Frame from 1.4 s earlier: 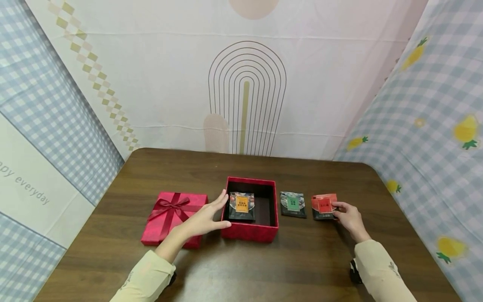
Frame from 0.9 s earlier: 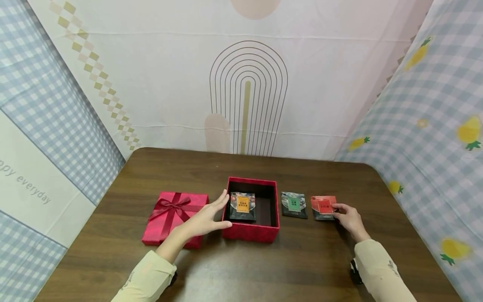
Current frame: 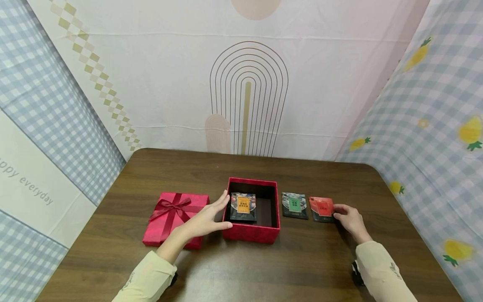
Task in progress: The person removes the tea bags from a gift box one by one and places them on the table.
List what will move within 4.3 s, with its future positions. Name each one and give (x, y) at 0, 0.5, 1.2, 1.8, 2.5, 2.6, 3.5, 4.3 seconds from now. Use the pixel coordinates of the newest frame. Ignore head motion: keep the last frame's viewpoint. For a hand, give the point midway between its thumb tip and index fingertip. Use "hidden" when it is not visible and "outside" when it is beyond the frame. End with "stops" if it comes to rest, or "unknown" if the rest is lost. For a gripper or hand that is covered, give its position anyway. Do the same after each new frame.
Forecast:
right hand: (336, 210) (336, 202) (324, 193) (307, 187) (293, 184) (289, 183) (266, 187) (252, 194)

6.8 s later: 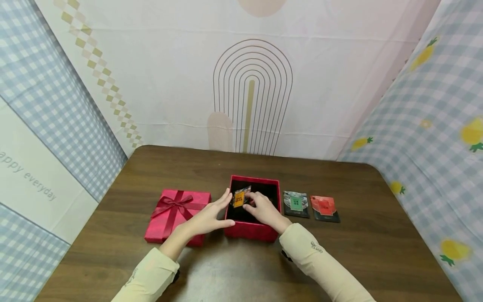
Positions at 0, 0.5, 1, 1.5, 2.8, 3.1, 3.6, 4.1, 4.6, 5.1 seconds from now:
tea bag with orange label: (240, 200) (239, 198) (242, 194) (242, 193) (259, 189) (262, 189) (269, 190) (279, 192) (289, 193) (299, 194)
right hand: (245, 200) (242, 202) (246, 197) (248, 195) (267, 190) (270, 191) (278, 192) (288, 193) (298, 195) (309, 197)

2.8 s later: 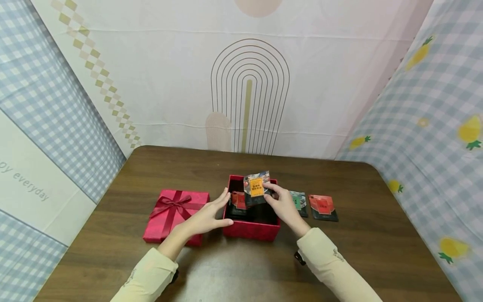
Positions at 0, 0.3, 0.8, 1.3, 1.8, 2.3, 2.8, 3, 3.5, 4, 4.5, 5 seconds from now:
tea bag with orange label: (257, 188) (260, 189) (267, 189) (277, 191) (286, 192) (297, 193) (313, 195) (320, 197) (337, 202) (348, 205) (353, 206) (354, 206)
right hand: (265, 189) (269, 190) (276, 191) (286, 192) (296, 194) (307, 196) (320, 197) (328, 198) (346, 203) (355, 206) (359, 207) (363, 207)

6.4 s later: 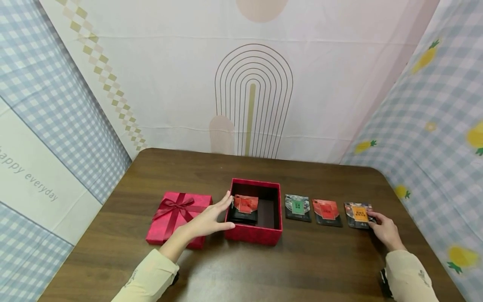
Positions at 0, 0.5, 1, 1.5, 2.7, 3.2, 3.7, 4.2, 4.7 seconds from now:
right hand: (371, 218) (371, 216) (371, 207) (352, 195) (310, 186) (294, 181) (278, 182) (264, 189) (252, 198)

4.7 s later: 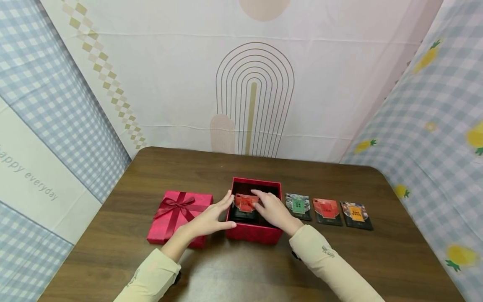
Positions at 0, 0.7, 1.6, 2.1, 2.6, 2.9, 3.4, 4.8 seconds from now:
red and black tea bag: (246, 206) (246, 206) (245, 206) (244, 203) (242, 202) (242, 200) (248, 197) (276, 199)
right hand: (253, 197) (253, 209) (250, 208) (250, 204) (246, 202) (246, 199) (254, 195) (287, 198)

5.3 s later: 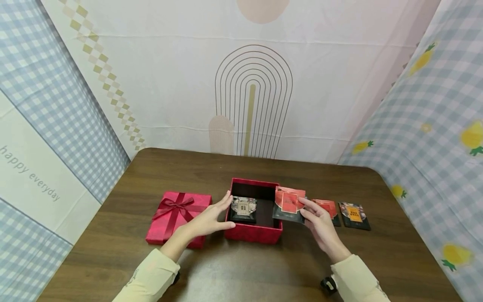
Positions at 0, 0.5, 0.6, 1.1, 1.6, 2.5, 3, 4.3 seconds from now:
red and black tea bag: (289, 204) (303, 216) (304, 219) (303, 230) (301, 237) (301, 240) (302, 241) (298, 243)
right hand: (300, 202) (315, 215) (315, 217) (312, 227) (311, 234) (310, 237) (310, 239) (311, 225)

